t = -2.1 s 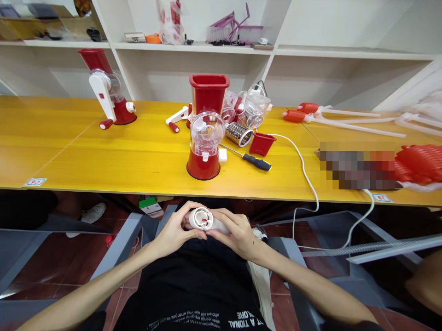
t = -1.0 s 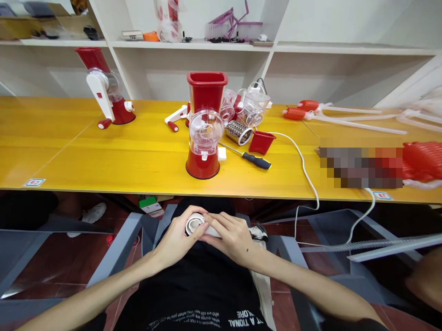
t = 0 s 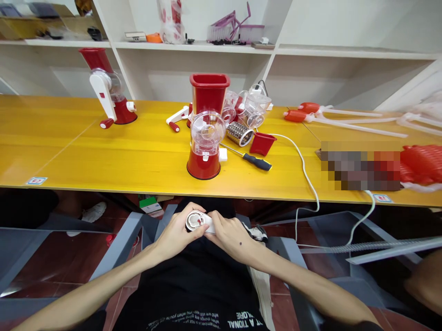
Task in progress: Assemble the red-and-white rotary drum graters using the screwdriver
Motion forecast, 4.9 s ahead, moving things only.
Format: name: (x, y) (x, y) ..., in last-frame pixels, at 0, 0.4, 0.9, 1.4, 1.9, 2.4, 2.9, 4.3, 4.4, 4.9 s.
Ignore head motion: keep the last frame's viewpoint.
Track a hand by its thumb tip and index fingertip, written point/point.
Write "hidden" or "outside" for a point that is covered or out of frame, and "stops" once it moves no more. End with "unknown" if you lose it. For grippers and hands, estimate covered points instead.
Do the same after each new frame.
left hand: (207, 225)/(203, 215) (207, 223)/(203, 212) (202, 215)/(197, 205) (201, 216)/(197, 205) (203, 227)/(204, 214) (202, 229)/(203, 214) (200, 223)/(201, 211) (201, 231)/(200, 214) stops
right hand: (202, 232)/(209, 225) (202, 232)/(208, 221) (213, 218)/(212, 229) (210, 220)/(212, 227) (210, 221)/(214, 227) (211, 218)/(215, 226) (211, 216)/(217, 225) (214, 214)/(210, 231) stops

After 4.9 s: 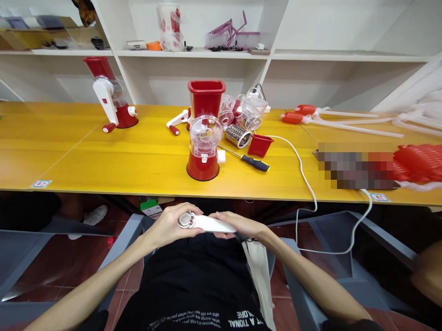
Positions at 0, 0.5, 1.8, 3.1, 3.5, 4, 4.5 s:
left hand: (202, 231)/(200, 215) (200, 230)/(199, 216) (200, 215)/(195, 196) (198, 218)/(198, 205) (198, 216)/(197, 204) (204, 225)/(203, 201) (207, 228)/(200, 219)
right hand: (213, 214)/(209, 230) (212, 222)/(211, 231) (211, 221)/(204, 220) (205, 227)/(210, 229) (204, 227)/(210, 229) (204, 224)/(202, 227) (205, 223)/(200, 224)

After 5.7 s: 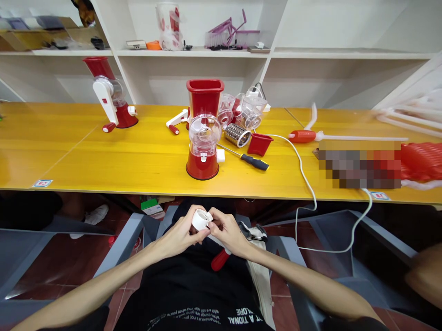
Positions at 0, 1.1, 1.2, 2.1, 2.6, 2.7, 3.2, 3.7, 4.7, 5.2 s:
white crank handle with red grip: (209, 232) (210, 231) (210, 231) (209, 223) (204, 218) (204, 218) (204, 219) (199, 221) stops
left hand: (210, 229)/(206, 217) (210, 231)/(207, 216) (210, 231)/(207, 217) (210, 232)/(207, 215) (205, 227)/(199, 214) (205, 222)/(196, 217) (204, 221)/(194, 220) (203, 217)/(197, 228) (204, 218)/(196, 225) (203, 215)/(190, 223)
right hand: (206, 224)/(210, 226) (207, 224)/(212, 226) (207, 225)/(212, 226) (206, 229)/(211, 225) (205, 228)/(207, 225) (204, 230)/(206, 226) (203, 228)/(213, 231) (204, 230)/(200, 234) (200, 237)/(199, 240) (199, 240)/(206, 250)

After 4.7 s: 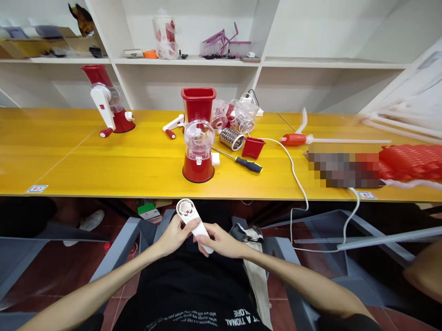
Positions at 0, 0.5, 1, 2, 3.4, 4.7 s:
white crank handle with red grip: (195, 224) (193, 223) (193, 223) (193, 226) (161, 147) (125, 151)
perforated steel grating drum: (231, 139) (231, 139) (231, 139) (231, 139) (231, 137) (258, 135)
left hand: (200, 220)/(193, 227) (199, 217)/(187, 226) (196, 216)/(187, 224) (201, 225)/(195, 232) (172, 133)/(169, 127) unknown
right hand: (196, 239)/(196, 243) (195, 241)/(202, 252) (196, 239)/(204, 250) (198, 232)/(200, 251) (236, 140)/(240, 129) (273, 128)/(266, 130)

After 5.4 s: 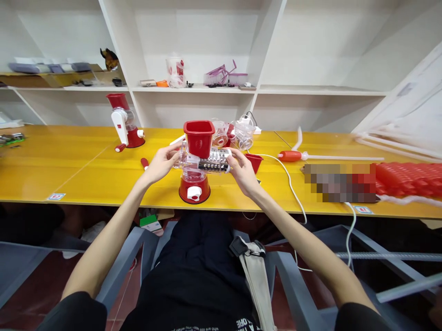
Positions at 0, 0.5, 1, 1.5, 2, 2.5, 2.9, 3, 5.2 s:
white crank handle with red grip: (146, 165) (146, 165) (146, 165) (146, 165) (146, 165) (146, 165) (164, 165) (164, 165) (135, 169)
red and clear grater body: (198, 161) (200, 159) (205, 157) (210, 159) (211, 159) (211, 159) (211, 158) (211, 158) (184, 167)
perforated steel grating drum: (213, 161) (209, 160) (212, 158) (214, 160) (211, 161) (210, 160) (210, 159) (210, 159) (182, 169)
left hand: (185, 152)/(188, 145) (187, 165)/(186, 145) (196, 164)/(191, 144) (200, 166)/(188, 153) (192, 157)/(190, 153) (184, 150)/(185, 154) (172, 168)/(168, 161) (170, 169)/(168, 163) (165, 159)/(170, 164)
right hand: (227, 156)/(223, 150) (224, 151)/(219, 150) (229, 151)/(226, 153) (234, 151)/(232, 164) (228, 156)/(220, 158) (221, 162)/(218, 155) (222, 160)/(218, 155) (223, 160)/(218, 155) (180, 149)/(179, 152)

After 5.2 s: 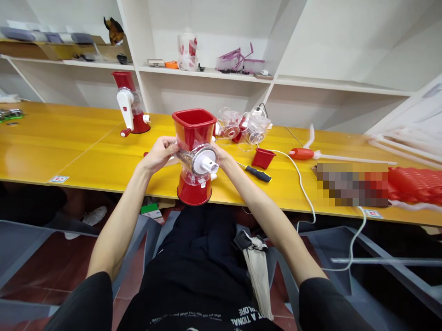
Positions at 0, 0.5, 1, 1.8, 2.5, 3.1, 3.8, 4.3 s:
white crank handle with red grip: (146, 154) (173, 153) (195, 152) (256, 154) (259, 163) (253, 166) (253, 168) (247, 169)
red and clear grater body: (195, 156) (166, 122) (146, 101) (188, 139) (209, 149) stops
perforated steel grating drum: (197, 159) (164, 122) (143, 99) (189, 135) (210, 149) stops
left hand: (179, 147)/(181, 152) (135, 109)/(151, 107) (109, 90)/(132, 88) (176, 125)/(176, 128) (199, 140)/(202, 139) (199, 141)/(201, 144) stops

